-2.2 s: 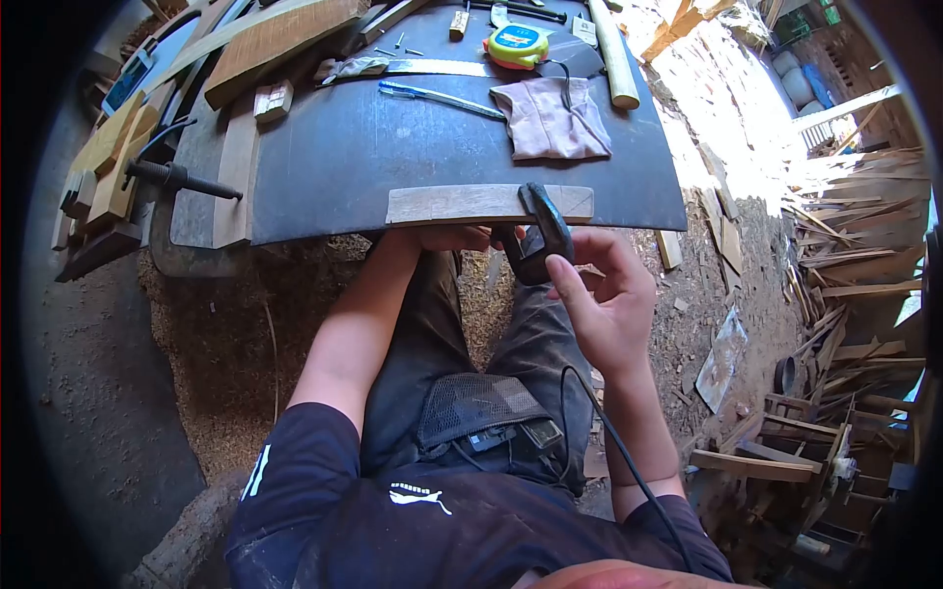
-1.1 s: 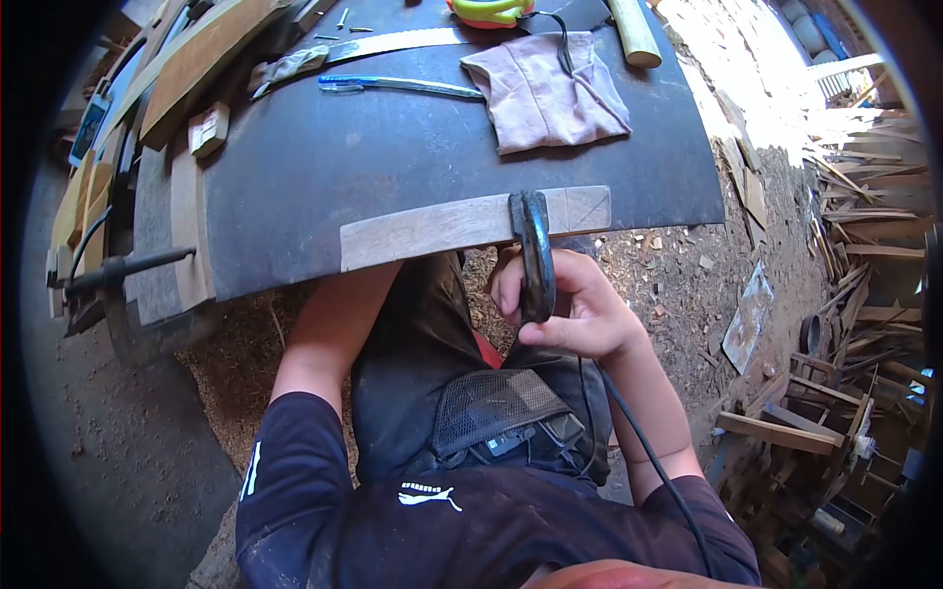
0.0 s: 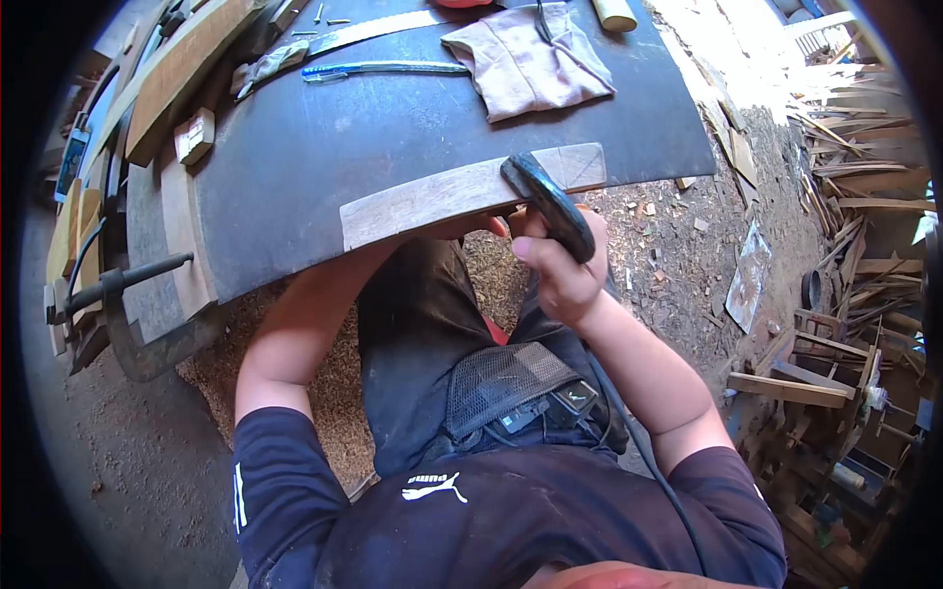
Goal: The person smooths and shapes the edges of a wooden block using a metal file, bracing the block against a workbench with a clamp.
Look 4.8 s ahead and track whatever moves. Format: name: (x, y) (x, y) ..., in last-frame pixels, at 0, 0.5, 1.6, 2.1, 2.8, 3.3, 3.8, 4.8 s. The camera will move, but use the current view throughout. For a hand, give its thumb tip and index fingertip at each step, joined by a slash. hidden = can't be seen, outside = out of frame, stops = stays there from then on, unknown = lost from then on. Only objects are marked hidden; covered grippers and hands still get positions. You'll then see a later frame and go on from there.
black C-clamp: (551, 208) (525, 210) (406, 227) (375, 309) hidden hidden hidden hidden
left hand: (500, 228)/(511, 186) (487, 213)/(483, 186) (489, 221)/(453, 184) (454, 298)/(418, 276) (730, 194)/(703, 198) (762, 169)/(746, 167) (739, 58)/(723, 58) (740, 21)/(744, 39)
right hand: (516, 242)/(538, 258) (492, 225)/(498, 252) (634, 263)/(641, 255) (663, 301)/(661, 299) (766, 394)/(758, 398) (749, 364)/(740, 370) (801, 269)/(796, 272) (794, 125)/(794, 130)

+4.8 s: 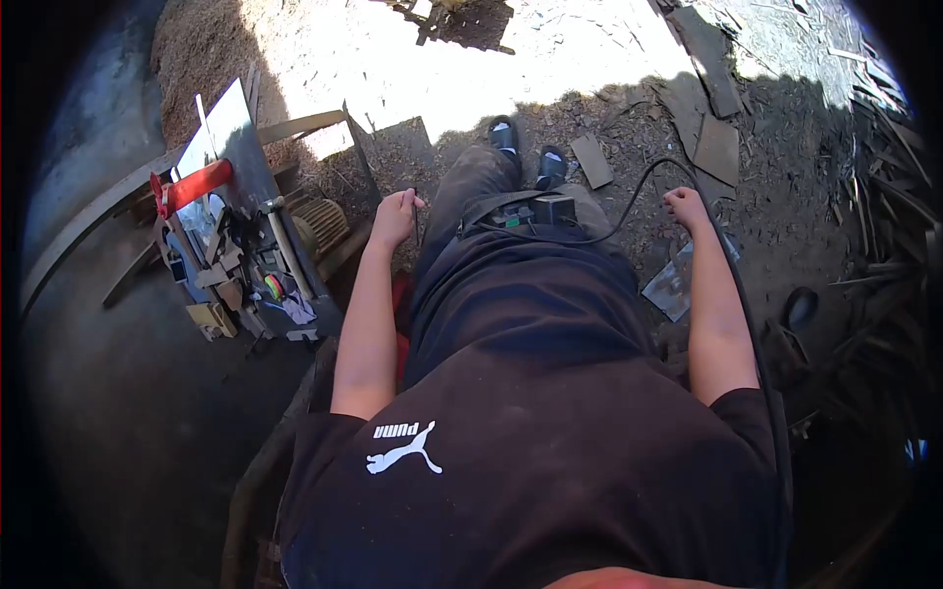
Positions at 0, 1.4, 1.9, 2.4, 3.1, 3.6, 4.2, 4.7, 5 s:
stack of wooden pieces on a frame: (446, 18) (446, 18) outside outside (420, 88) (430, 122) (447, 188) (462, 195) (460, 196)
left hand: (414, 191)/(419, 212) (357, 11)/(380, 15) outside outside/(393, 4) (395, 130)/(394, 125) (422, 169)/(421, 165) (435, 234)/(433, 227) (455, 238)/(458, 232) (451, 240)/(457, 232)
right hand: (662, 193)/(663, 198) outside outside outside (377, 56)/(400, 71) (396, 103)/(417, 114) (416, 167)/(434, 177) (456, 178)/(461, 183) (458, 168)/(463, 172)

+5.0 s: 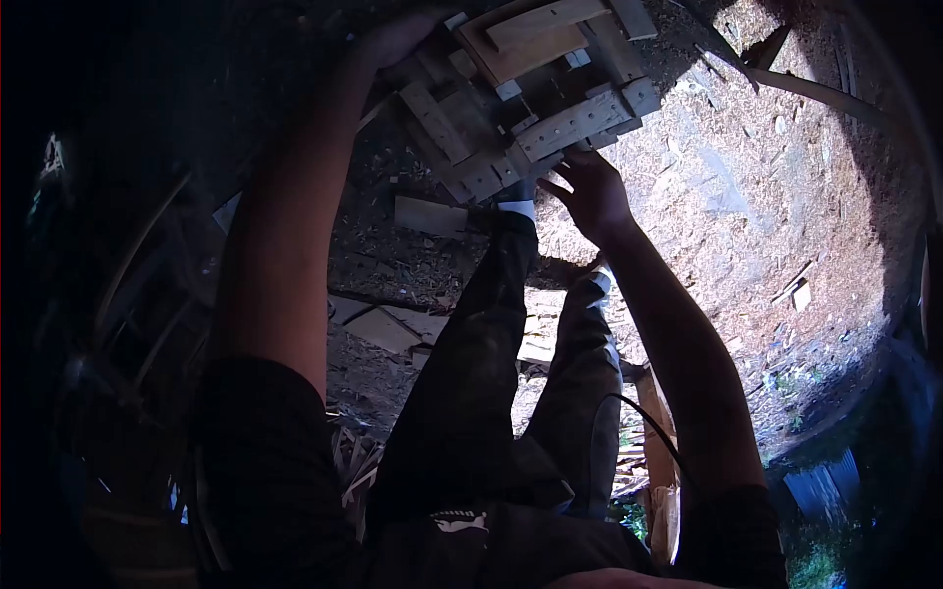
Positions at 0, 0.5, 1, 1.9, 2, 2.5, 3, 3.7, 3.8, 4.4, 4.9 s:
stack of wooden pieces on a frame: (526, 85) (506, 79) stops
small brown wooden block: hidden hidden hidden (123, 402) (123, 402) (123, 402) (123, 402) (123, 402) (123, 402) (124, 405) (89, 435)
left hand: (463, 11)/(468, 22) (322, 160)/(324, 155) (429, 499)/(422, 492) (232, 379)/(237, 375) (223, 384)/(231, 382) (244, 402)/(255, 403) (186, 389)/(196, 388) (125, 406)/(131, 411) (124, 402)/(132, 410) (121, 399)/(128, 403) (88, 433)/(89, 429)
right hand: (577, 157)/(562, 148) (647, 270)/(640, 257) (677, 397)/(675, 389) (478, 441)/(487, 416) (301, 418)/(317, 395) (211, 339)/(221, 328) (120, 185)/(138, 163) (108, 276)/(119, 266) (89, 267)/(99, 254) (103, 318)/(109, 304) (101, 250)/(111, 235)

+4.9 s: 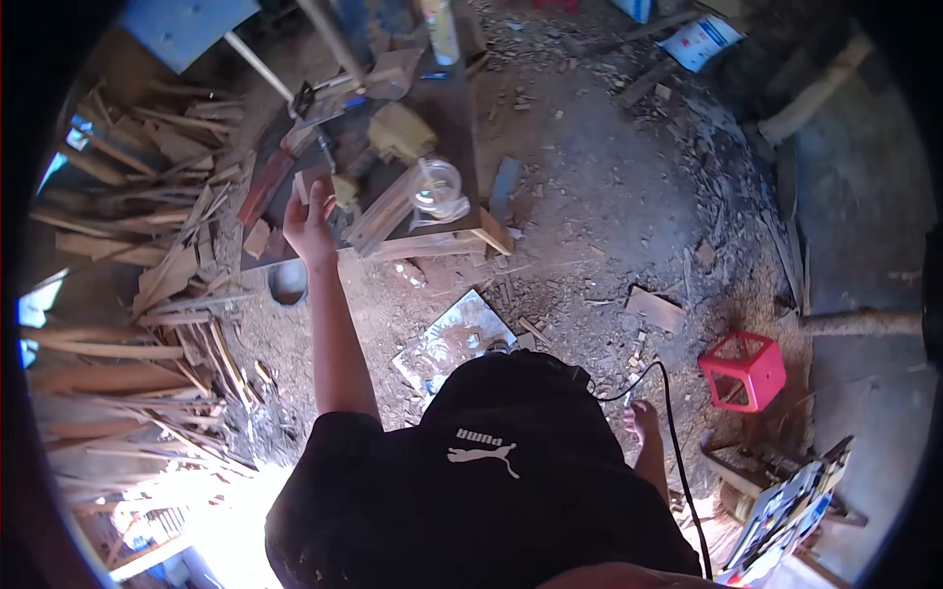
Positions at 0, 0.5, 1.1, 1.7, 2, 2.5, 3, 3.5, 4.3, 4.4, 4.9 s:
small brown wooden block: (308, 186) (620, 278) (514, 352) (702, 221) (673, 257) (770, 285) (773, 273) (826, 383) (801, 485) stops
left hand: (317, 186)/(315, 180) (640, 293)/(622, 270) (524, 358)/(515, 352) (708, 232)/(697, 223) (677, 265)/(674, 257) (773, 295)/(771, 278) (772, 288)/(767, 277) (823, 388)/(828, 383) (800, 486)/(802, 489) stops
right hand: (631, 404)/(629, 403) (632, 468)/(626, 469) (655, 469)/(651, 468) (734, 423)/(731, 421) (676, 458)/(670, 462) (743, 452)/(738, 451) (725, 464)/(718, 463) (759, 512)/(750, 527) stops

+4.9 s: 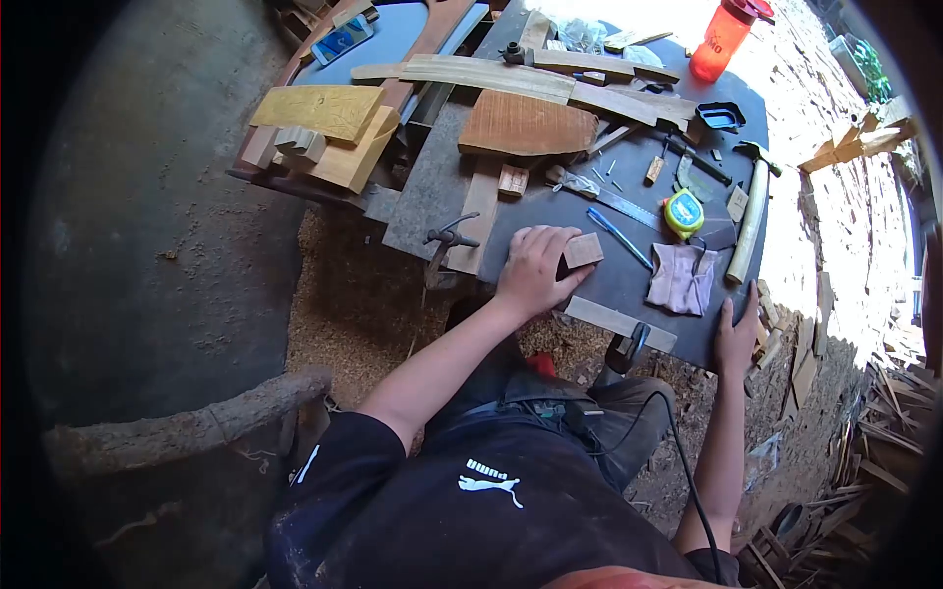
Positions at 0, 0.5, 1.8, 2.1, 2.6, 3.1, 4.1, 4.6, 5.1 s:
long flat metal file with wrapped handle: (616, 202) (616, 202) (616, 202) (636, 215) (634, 297) (649, 324) (752, 391) (662, 364) (648, 360)
left hand: (588, 270)/(577, 233) (585, 273)/(568, 229) (568, 194)/(571, 178) (565, 192)/(569, 180) (557, 289)/(577, 279) (565, 329)/(586, 320) (615, 395)/(635, 380) (609, 380)/(651, 326) (614, 377)/(632, 325)
right hand: (730, 301)/(754, 283) (739, 316)/(753, 304) (741, 319)/(753, 311) (741, 318)/(753, 310) (749, 330)/(758, 321) (696, 295)/(700, 275) (692, 447)/(693, 423) (639, 440)/(666, 410) (628, 440)/(654, 414)

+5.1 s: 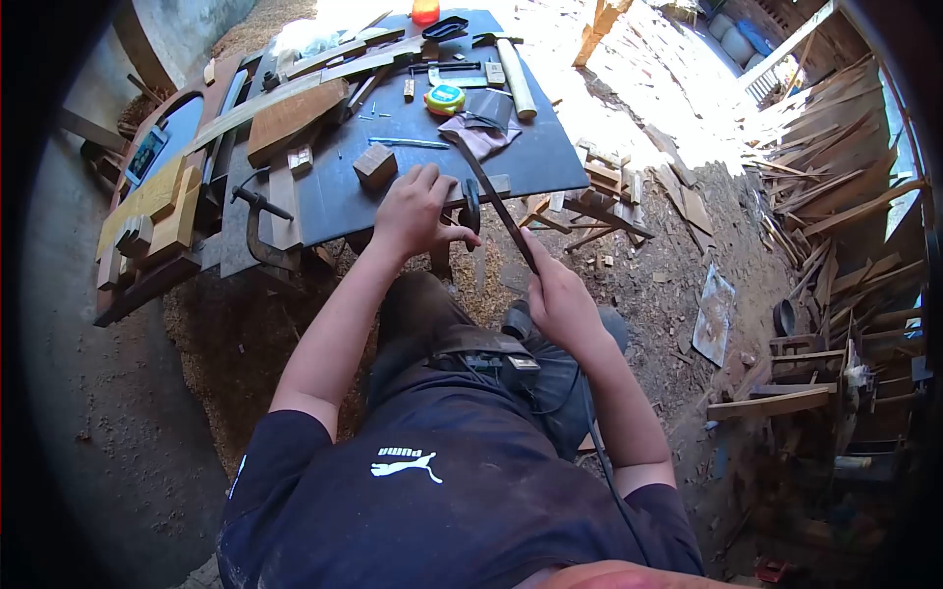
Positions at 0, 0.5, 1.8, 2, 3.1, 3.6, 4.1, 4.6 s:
long flat metal file with wrapped handle: (494, 203) (501, 87) (536, 94) (535, 96) (491, 82) (392, 275) (399, 269) (418, 198)
pink cloth: (480, 137) (480, 137) (480, 137) (480, 137) (427, 190) (494, 287) (499, 274) (487, 228)
left hand: (476, 239)/(451, 181) (480, 240)/(445, 188) (458, 174)/(444, 175) (466, 171)/(456, 169) (395, 174)/(414, 159) (473, 290)/(488, 262) (507, 257)/(528, 242) (481, 222)/(491, 227)
right hand: (538, 279)/(533, 228) (544, 159)/(545, 116) (542, 137)/(547, 111) (541, 140)/(547, 114) (532, 149)/(527, 135) (519, 250)/(505, 239) (532, 261)/(518, 236) (533, 241)/(525, 239)

